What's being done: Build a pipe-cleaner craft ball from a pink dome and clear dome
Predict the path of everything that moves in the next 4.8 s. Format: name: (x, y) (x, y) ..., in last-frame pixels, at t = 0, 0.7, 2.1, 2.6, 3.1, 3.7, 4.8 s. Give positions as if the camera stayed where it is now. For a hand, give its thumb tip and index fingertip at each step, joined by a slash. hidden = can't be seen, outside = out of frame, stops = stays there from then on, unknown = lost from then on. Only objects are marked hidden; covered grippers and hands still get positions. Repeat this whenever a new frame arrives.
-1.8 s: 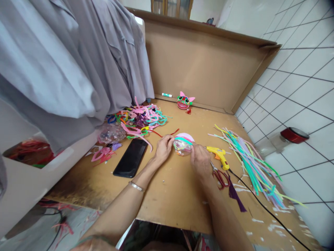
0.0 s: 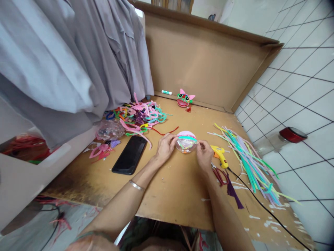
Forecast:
pink and clear dome ball: (186, 142) (186, 142) (186, 142) (185, 135) stops
folded teal pipe cleaner: (187, 138) (186, 138) (189, 131) (178, 135) (174, 144) (183, 140) (165, 143)
left hand: (177, 138)/(178, 139) (176, 140)/(179, 139) (174, 138)/(173, 129) (172, 131)/(176, 131) (176, 134)/(176, 136) (185, 140)/(181, 146) (167, 130)/(164, 134)
right hand: (198, 143)/(196, 144) (199, 143)/(196, 143) (200, 143)/(197, 143) (189, 149)/(186, 149) (183, 153)/(183, 156) (197, 145)/(196, 146) (207, 144)/(204, 143)

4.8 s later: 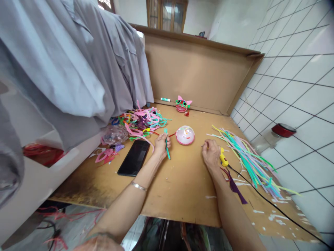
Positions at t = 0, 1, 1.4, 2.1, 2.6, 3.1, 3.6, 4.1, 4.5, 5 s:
pink and clear dome ball: (185, 135) (188, 135) (189, 141) (188, 142) stops
folded teal pipe cleaner: (167, 144) (175, 145) (174, 145) (176, 143) (175, 143) (175, 143) (175, 143) (176, 143) (175, 142) (177, 135)
yellow hot glue gun: (222, 156) (222, 156) (222, 156) (222, 156) (222, 156) (222, 156) (222, 156) (222, 156) (222, 156) (216, 150)
left hand: (169, 131)/(166, 136) (179, 135)/(175, 139) (178, 135)/(176, 138) (178, 135)/(179, 137) (178, 135)/(178, 138) (177, 134)/(178, 138) (177, 134)/(178, 138) (178, 134)/(178, 139) (177, 134)/(177, 138) (179, 135)/(178, 142)
right hand: (206, 143)/(204, 143) (191, 144)/(194, 134) (197, 142)/(200, 134) (189, 147)/(194, 136) (187, 147)/(191, 136) (188, 146)/(193, 135) (188, 146)/(192, 137) (186, 147)/(192, 136) (192, 144)/(197, 135) (212, 150)/(219, 152)

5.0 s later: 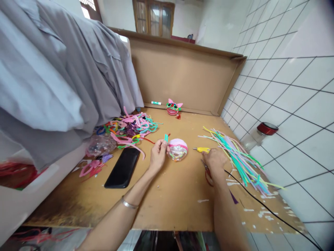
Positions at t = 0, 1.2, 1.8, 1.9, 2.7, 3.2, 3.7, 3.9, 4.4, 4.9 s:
folded teal pipe cleaner: (166, 141) (175, 144) stops
yellow hot glue gun: (207, 151) (199, 136) (197, 138) stops
left hand: (167, 141)/(167, 148) (176, 146)/(175, 149) stops
right hand: (203, 152)/(210, 153) (197, 143)/(202, 143) (196, 144)/(200, 144) stops

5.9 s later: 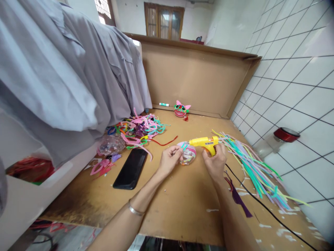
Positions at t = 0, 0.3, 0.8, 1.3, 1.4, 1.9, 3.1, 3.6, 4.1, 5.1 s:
folded teal pipe cleaner: (184, 148) (184, 147) (184, 148) (180, 150) (182, 151) (189, 159) (189, 163) (188, 163) (188, 164) (184, 165)
yellow hot glue gun: (206, 142) (215, 141) (213, 152) (215, 155) stops
left hand: (184, 149)/(182, 154) (184, 149)/(182, 154) (185, 149)/(183, 154) (183, 148)/(183, 150) (185, 150)/(185, 152) (185, 149)/(187, 153) (188, 153)/(190, 153) (188, 153)/(190, 153) (188, 154)/(190, 153) (187, 154)/(186, 158)
right hand: (206, 149)/(209, 148) (211, 147)/(216, 147) (211, 154)/(218, 156) (188, 150)/(186, 148) (184, 149)/(183, 148) (196, 150)/(194, 149) (191, 152)/(191, 153) (190, 152)/(191, 154) (189, 152)/(191, 155) (187, 155)/(192, 157)

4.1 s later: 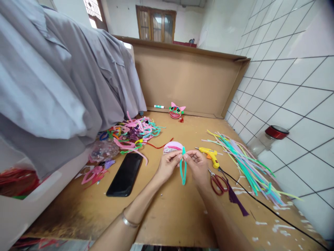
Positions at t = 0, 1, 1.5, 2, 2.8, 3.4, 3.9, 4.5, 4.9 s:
folded teal pipe cleaner: (183, 166) (180, 168) (177, 169) (178, 171) (178, 177) (180, 178) (180, 178) (180, 180) (183, 177)
left hand: (183, 156)/(185, 155) (182, 156)/(182, 161) (181, 154)/(181, 160) (183, 156)/(182, 163) (183, 164)/(182, 169) (184, 164)/(184, 169) (184, 164)/(183, 168) (186, 165)/(184, 171) (186, 166)/(187, 172)
right hand: (184, 154)/(186, 157) (182, 157)/(188, 159) (184, 156)/(184, 157) (185, 157)/(184, 159) (184, 161)/(183, 163) (185, 162)/(183, 163) (185, 162)/(183, 163) (184, 163)/(185, 164) (189, 160)/(189, 163)

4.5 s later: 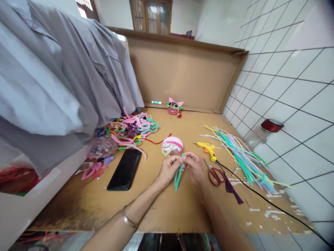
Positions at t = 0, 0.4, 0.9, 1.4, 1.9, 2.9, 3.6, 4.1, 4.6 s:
folded teal pipe cleaner: (178, 173) (182, 170) (191, 168) (195, 171) (187, 168) (186, 172) (182, 171) (180, 162) (179, 158)
left hand: (184, 159)/(183, 165) (184, 160)/(186, 165) (192, 171)/(192, 179) (197, 180)/(193, 191) (183, 162)/(180, 174) (181, 158)/(180, 159) (181, 156)/(178, 161) (176, 153)/(175, 155) (175, 153)/(174, 155)
right hand: (182, 157)/(183, 158) (187, 154)/(187, 157) (196, 151)/(198, 154) (196, 151)/(199, 154) (192, 152)/(193, 153) (182, 158)/(185, 158) (182, 156)/(182, 159) (176, 159)/(176, 161) (176, 159)/(176, 162)

